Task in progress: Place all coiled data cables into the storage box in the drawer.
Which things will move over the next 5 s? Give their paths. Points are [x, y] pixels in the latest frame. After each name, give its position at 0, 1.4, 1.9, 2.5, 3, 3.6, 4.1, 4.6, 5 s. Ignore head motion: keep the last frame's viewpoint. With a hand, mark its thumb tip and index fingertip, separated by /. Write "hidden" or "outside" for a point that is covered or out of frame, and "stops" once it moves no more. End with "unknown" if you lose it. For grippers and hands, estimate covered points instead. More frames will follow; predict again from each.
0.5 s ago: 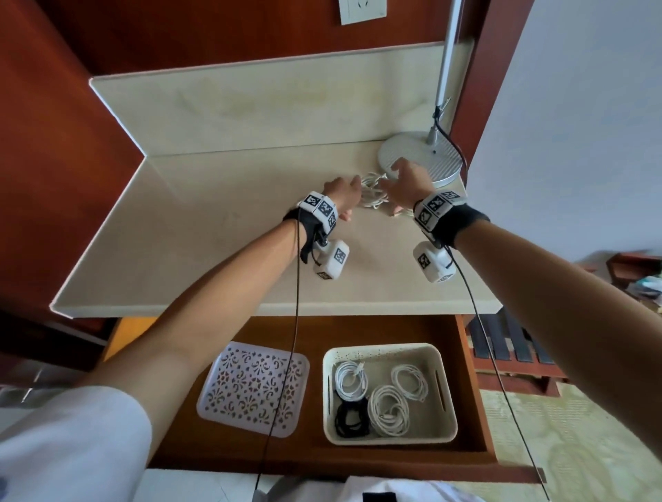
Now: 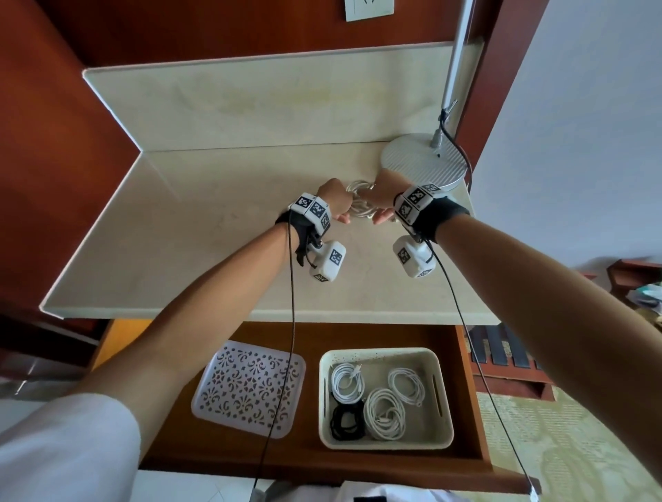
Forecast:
large coiled white cable: [361, 200] [331, 364] [371, 412] [351, 411] stops
small coiled white cable: hidden [415, 207] [415, 207] [415, 207] [415, 207] [408, 208] [367, 236] [317, 294] [346, 358]
left hand: [350, 196]/[349, 209] [312, 373]/[305, 360] [352, 409]/[350, 411] [341, 357]/[337, 366] [381, 211]/[377, 223] [391, 201]/[391, 215] [376, 232]/[357, 242] [312, 291]/[316, 298] [342, 363]/[348, 365]
right hand: [362, 194]/[375, 203] [334, 365]/[339, 341] [379, 402]/[366, 379] [361, 391]/[345, 369] [413, 207]/[413, 216] [406, 212]/[418, 216] [375, 236]/[384, 234] [332, 287]/[334, 278] [358, 351]/[360, 337]

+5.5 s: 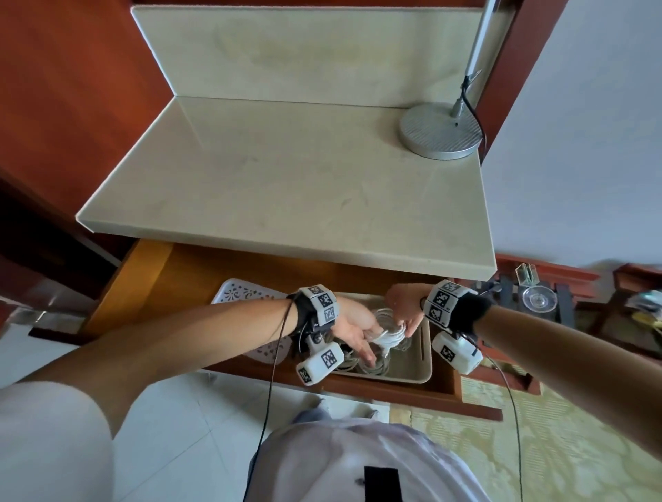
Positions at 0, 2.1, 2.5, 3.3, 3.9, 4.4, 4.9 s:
small coiled white cable: [388, 330] [391, 362] [391, 362] hidden hidden hidden hidden
white perforated box lid: [251, 316] [235, 305] [215, 285] [331, 314] [374, 330] [369, 321] [367, 323]
left hand: [377, 332]/[370, 340] [228, 288]/[222, 270] [202, 261]/[192, 279] [286, 292]/[283, 290] [323, 312]/[310, 314] [329, 310]/[321, 295] [333, 332]/[329, 274]
right hand: [400, 322]/[397, 319] [278, 292]/[281, 296] [272, 282]/[269, 287] [376, 289]/[377, 290] [416, 299]/[413, 301] [400, 313]/[394, 291] [388, 345]/[381, 279]

